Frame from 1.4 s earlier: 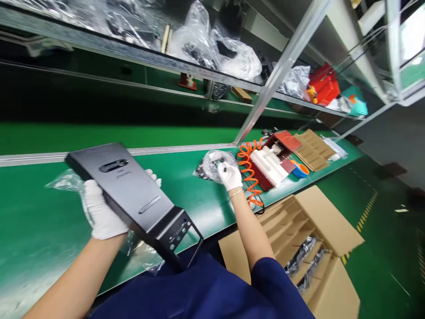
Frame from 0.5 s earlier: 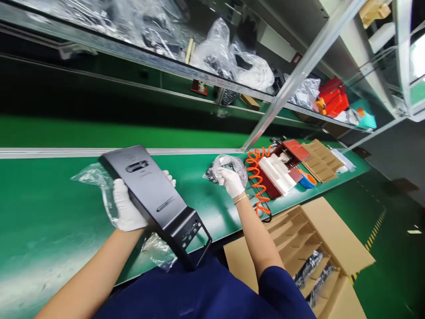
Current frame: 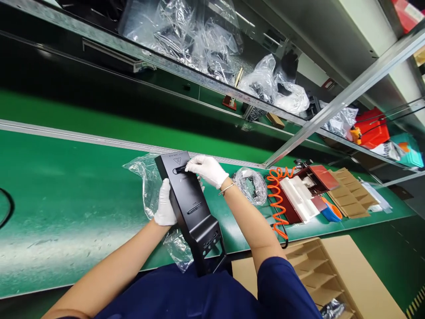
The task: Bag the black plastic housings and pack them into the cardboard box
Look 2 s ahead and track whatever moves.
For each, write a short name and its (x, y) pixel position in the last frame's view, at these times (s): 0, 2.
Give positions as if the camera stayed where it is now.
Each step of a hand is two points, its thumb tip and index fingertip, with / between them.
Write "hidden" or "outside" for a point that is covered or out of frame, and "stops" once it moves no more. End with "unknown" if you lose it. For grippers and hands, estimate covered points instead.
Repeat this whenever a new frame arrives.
left hand: (166, 177)/(187, 173) (161, 184)/(182, 178)
right hand: (184, 169)/(185, 172) (191, 157)/(181, 162)

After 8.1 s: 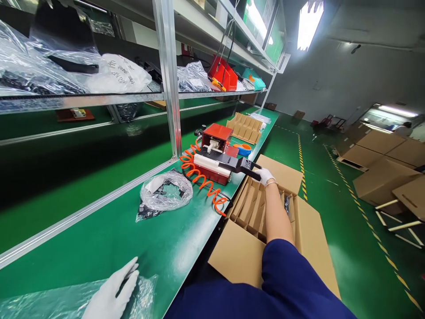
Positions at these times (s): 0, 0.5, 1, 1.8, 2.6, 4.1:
black plastic housing: (227, 162) (255, 164) (185, 230) outside (23, 202) (47, 260)
left hand: (135, 269)/(136, 260) (137, 269)/(137, 260) (157, 276)/(156, 264) outside (69, 270)/(56, 246) unknown
right hand: (257, 164)/(259, 165) (292, 166)/(293, 160) (201, 154)/(190, 146) (62, 316)/(83, 250) (96, 246)/(103, 224) (122, 303)/(101, 304)

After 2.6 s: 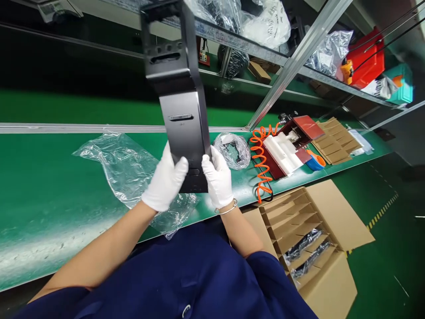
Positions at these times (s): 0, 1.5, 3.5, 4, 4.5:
black plastic housing: (181, 102) (168, 143) (200, 177) (234, 181) (240, 177)
right hand: (203, 154)/(204, 143) (188, 197)/(179, 187) (263, 178)/(263, 170) (280, 190)/(280, 186) (284, 191)/(285, 188)

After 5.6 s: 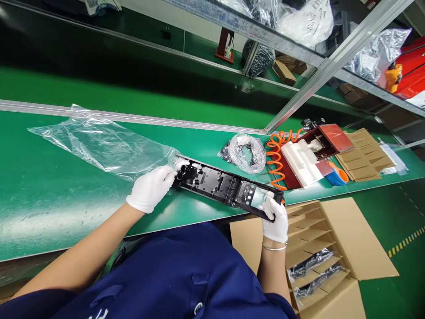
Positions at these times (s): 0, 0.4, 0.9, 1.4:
black plastic housing: (226, 188) (215, 187) (182, 168) (173, 161)
clear plastic bag: (110, 147) (120, 151) (149, 154) (157, 153)
left hand: (171, 174)/(173, 176) (182, 177)/(183, 179) (207, 184)/(206, 187) (205, 189)/(205, 192)
right hand: (270, 199)/(268, 196) (257, 195)/(256, 194) (216, 187)/(220, 190) (205, 187)/(209, 186)

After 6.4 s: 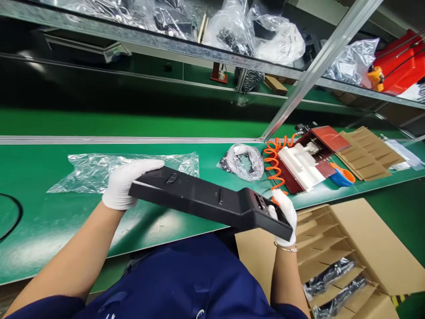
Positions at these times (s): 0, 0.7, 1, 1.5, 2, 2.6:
black plastic housing: (212, 203) (246, 187) (235, 195) (224, 195) (194, 192) (179, 182)
clear plastic bag: (116, 170) (126, 174) (121, 173) (125, 171) (134, 178) (153, 171)
left hand: (155, 170)/(160, 169) (191, 173)/(187, 176) (183, 171)/(179, 174) (178, 185)/(174, 192) (195, 198)/(191, 205) (195, 199)/(191, 207)
right hand: (272, 209)/(272, 199) (287, 209)/(287, 214) (273, 205)/(274, 212) (263, 202)/(265, 207) (234, 199)/(239, 206) (214, 195)/(220, 204)

